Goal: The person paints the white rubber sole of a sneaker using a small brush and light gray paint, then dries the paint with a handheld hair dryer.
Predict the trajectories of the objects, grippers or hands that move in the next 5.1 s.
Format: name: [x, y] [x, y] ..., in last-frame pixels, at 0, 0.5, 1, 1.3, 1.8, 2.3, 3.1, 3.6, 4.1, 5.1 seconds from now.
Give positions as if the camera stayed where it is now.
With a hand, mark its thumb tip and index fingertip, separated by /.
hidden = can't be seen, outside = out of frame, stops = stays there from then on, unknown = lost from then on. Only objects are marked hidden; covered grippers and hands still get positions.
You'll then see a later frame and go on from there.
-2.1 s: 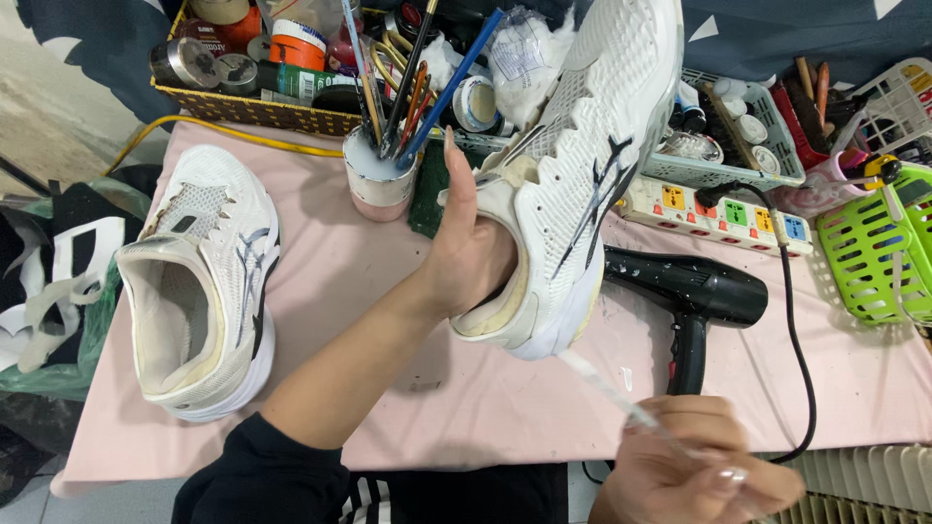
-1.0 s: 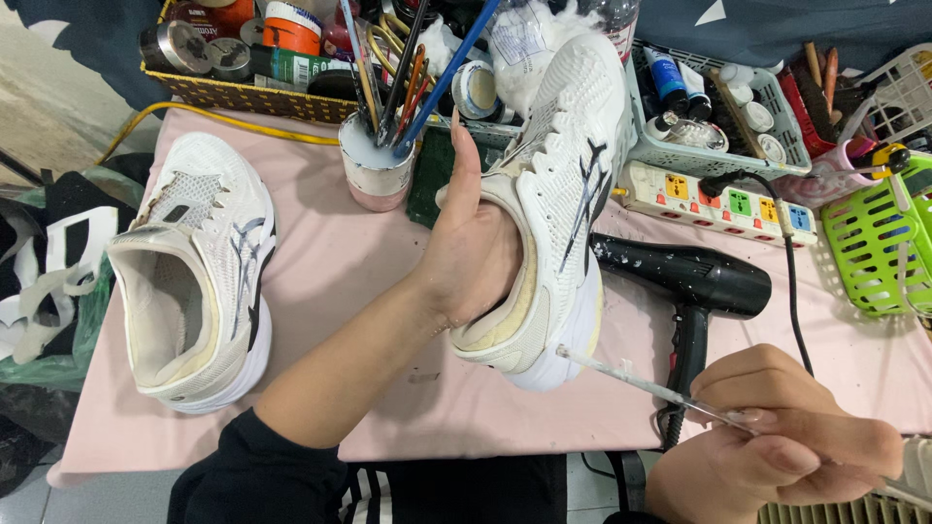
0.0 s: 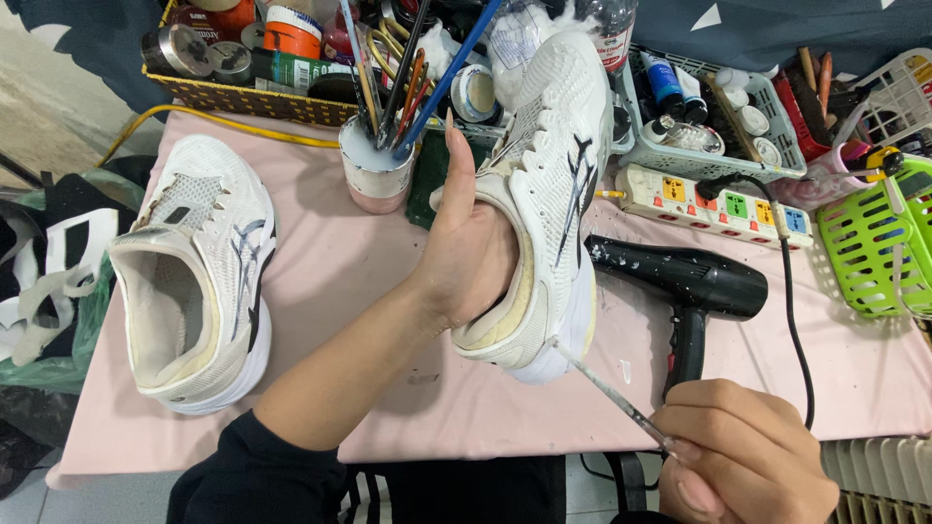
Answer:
white sneaker with dark stripes: [548, 207] [548, 205] [547, 205] [547, 203] [573, 198] [572, 193] [578, 195] [579, 193] [582, 190] [605, 193]
small thin paintbrush: [652, 432] [647, 432] [641, 430] [634, 441] [692, 421] [651, 428] [645, 412] [644, 420] [702, 428] [732, 418]
right hand: [658, 435]/[686, 441] [647, 451]/[674, 442] [645, 457]/[672, 444] [642, 459]/[678, 449] [789, 463]/[744, 436] [686, 421]/[703, 447] [670, 415]/[675, 438] [670, 447]/[681, 433] [724, 405]/[682, 421] [768, 399]/[750, 389]

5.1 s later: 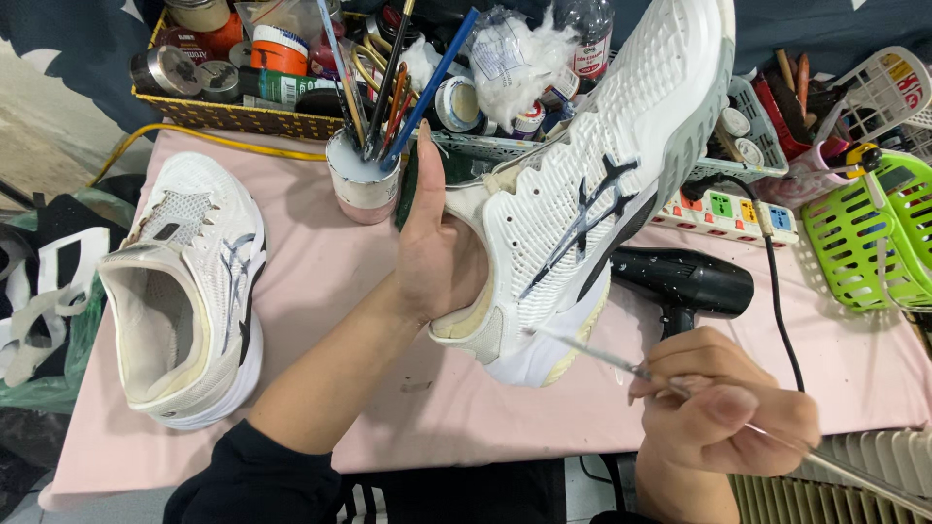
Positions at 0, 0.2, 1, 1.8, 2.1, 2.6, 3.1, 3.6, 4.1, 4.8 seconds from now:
white sneaker with dark stripes: [582, 198] [581, 198] [567, 206] [398, 278] [409, 300] [459, 295] [448, 292] [450, 297] [455, 291] [425, 304]
small thin paintbrush: [714, 410] [737, 386] [668, 433] [516, 294] [484, 325] stops
black hair dryer: [679, 281] [679, 281] [679, 281] [679, 281] [679, 281] [669, 279] [751, 374] [750, 402] [741, 417] [685, 332]
left hand: [425, 146]/[544, 143] [420, 143]/[544, 143] [422, 144]/[535, 137] [228, 308]/[368, 261] [257, 318]/[387, 274] [326, 289]/[444, 260] [346, 288]/[447, 256] [361, 293]/[446, 261] [374, 291]/[441, 259] [330, 289]/[415, 274]
right hand: [743, 389]/[731, 382] [778, 370]/[768, 362] [662, 413]/[693, 397] [523, 329]/[514, 299] [516, 325]/[513, 284] [652, 332]/[671, 336] [741, 402]/[805, 375] [721, 384]/[797, 359] [726, 364]/[813, 336] [708, 316]/[788, 281]

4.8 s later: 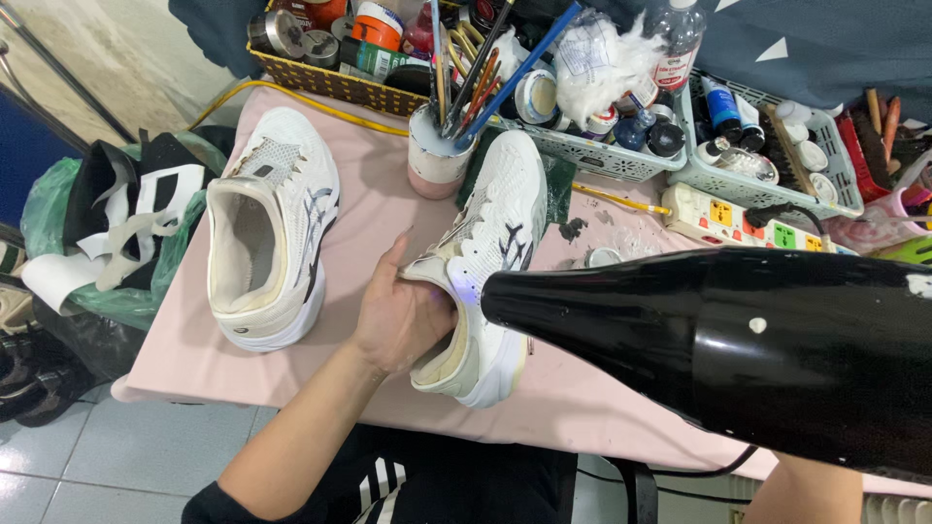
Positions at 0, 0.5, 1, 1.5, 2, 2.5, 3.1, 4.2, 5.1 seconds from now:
black hair dryer: [735, 338] [701, 282] [766, 308] [756, 359] [773, 290] [760, 277] [758, 324] [703, 466] outside
left hand: [405, 237]/[483, 238] [409, 251]/[474, 254] [422, 251]/[465, 249] [414, 251]/[456, 255] [399, 249]/[433, 257] [399, 254]/[440, 260] [396, 255]/[440, 261] [405, 274]/[455, 265] [433, 284]/[466, 269]
right hand: [760, 329]/[852, 302] [756, 315]/[851, 283] [765, 339]/[872, 311] [756, 346]/[866, 317] [732, 329]/[841, 300] [721, 317]/[820, 280] [709, 355]/[808, 321] [755, 473]/[787, 436] outside

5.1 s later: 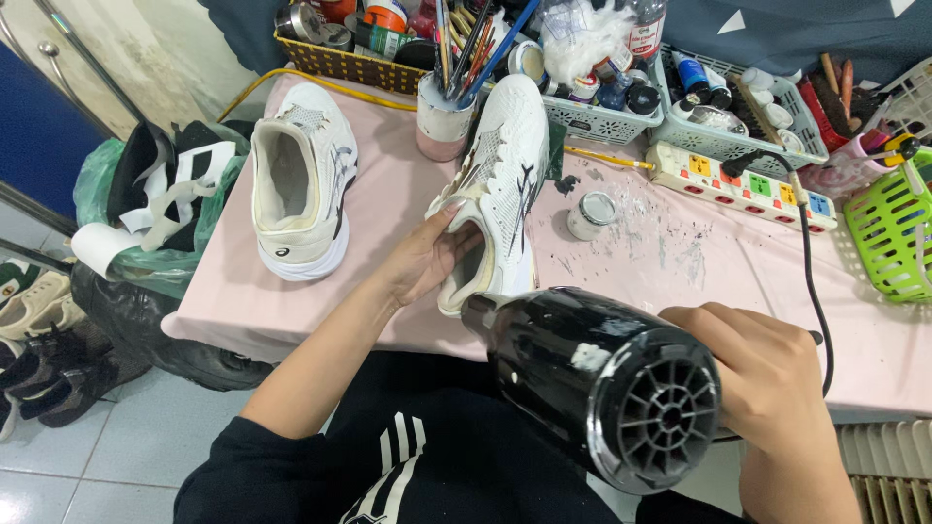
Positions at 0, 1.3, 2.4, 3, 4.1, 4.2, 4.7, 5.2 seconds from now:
white sneaker with dark stripes: [499, 196] [498, 197] [493, 196] [491, 200] [479, 198] [482, 198] [495, 197] [494, 199]
black hair dryer: [590, 376] [716, 343] [689, 329] [727, 325] [684, 335] [684, 335] [701, 350] [701, 354]
left hand: [452, 204]/[480, 199] [442, 202]/[468, 195] [441, 207]/[462, 198] [415, 201]/[454, 197] [397, 205]/[441, 196] [400, 206]/[442, 200] [417, 211]/[455, 211] [412, 213]/[454, 210]
right hand: [660, 370]/[673, 340] [718, 381]/[730, 359] [776, 326]/[761, 303] [704, 337]/[761, 314] [731, 361]/[717, 323] [747, 358]/[719, 331] [763, 345]/[750, 312] [783, 361]/[774, 324]

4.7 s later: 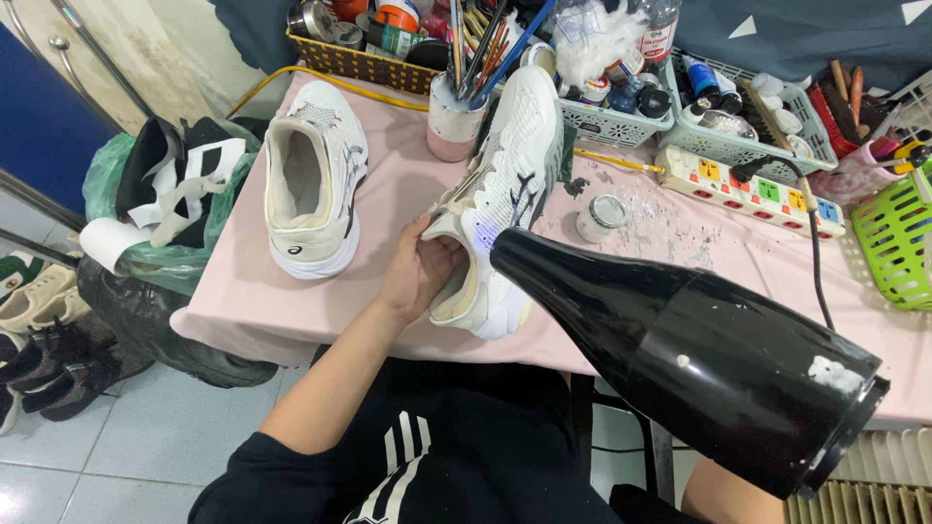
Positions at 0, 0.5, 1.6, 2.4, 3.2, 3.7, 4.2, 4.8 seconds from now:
black hair dryer: [706, 357] [706, 360] [759, 282] [747, 162] [778, 213] [722, 316] [737, 332] [750, 344]
left hand: [425, 213]/[463, 214] [421, 215]/[462, 213] [447, 248]/[463, 220] [471, 229]/[480, 216] [464, 233]/[475, 223] [463, 225]/[473, 212] [462, 233]/[476, 216] [462, 234]/[473, 214]
right hand: [769, 352]/[756, 320] [788, 369]/[780, 331] [722, 300]/[805, 269] [717, 213]/[762, 183] [752, 264]/[814, 235] [731, 308]/[809, 263] [742, 345]/[803, 304] [789, 329]/[838, 290]

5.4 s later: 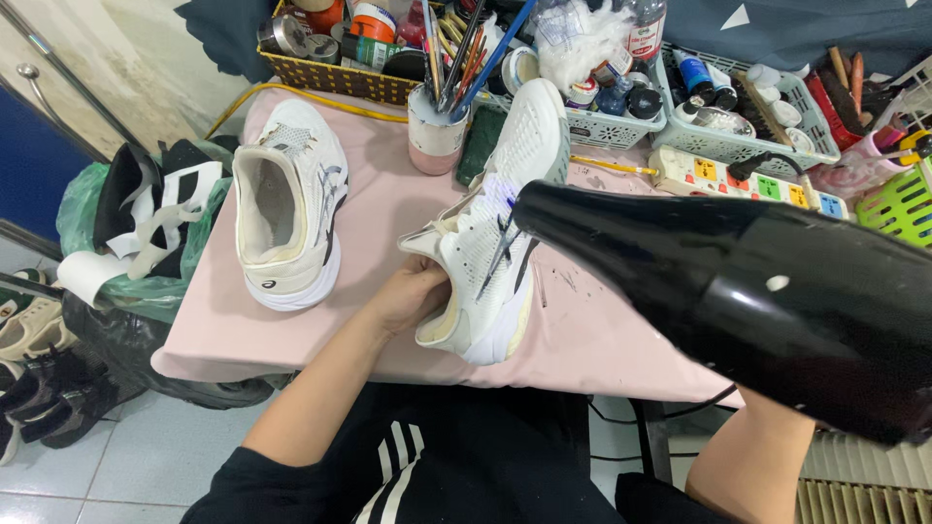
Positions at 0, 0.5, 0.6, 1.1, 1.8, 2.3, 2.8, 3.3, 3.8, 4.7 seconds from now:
white sneaker with dark stripes: [491, 230] [486, 229] [486, 228] [485, 229] [476, 233] [476, 239] [469, 228] [459, 235] [423, 236] [430, 225]
small thin paintbrush: [540, 271] [540, 271] [540, 271] [540, 271] [540, 271] [540, 271] [540, 271] [533, 236] [655, 245] [655, 224]
black hair dryer: [757, 298] [780, 284] [783, 299] [749, 284] [801, 246] [737, 249] [726, 252] stops
left hand: [455, 264]/[467, 237] [453, 263]/[467, 245] [451, 263]/[466, 246] [452, 265]/[466, 245] [434, 260]/[449, 238] [435, 275]/[454, 252] [432, 274]/[450, 252] [427, 283]/[441, 264] [390, 279]/[422, 254] [395, 265]/[433, 229]
right hand: [755, 317]/[813, 272] [730, 316]/[836, 289] [735, 311]/[838, 285] [731, 297]/[792, 268] [751, 296]/[778, 295] [710, 299]/[752, 298] [592, 280]/[598, 259] [528, 266]/[539, 234] [646, 261]/[646, 245] [638, 228]/[654, 224]

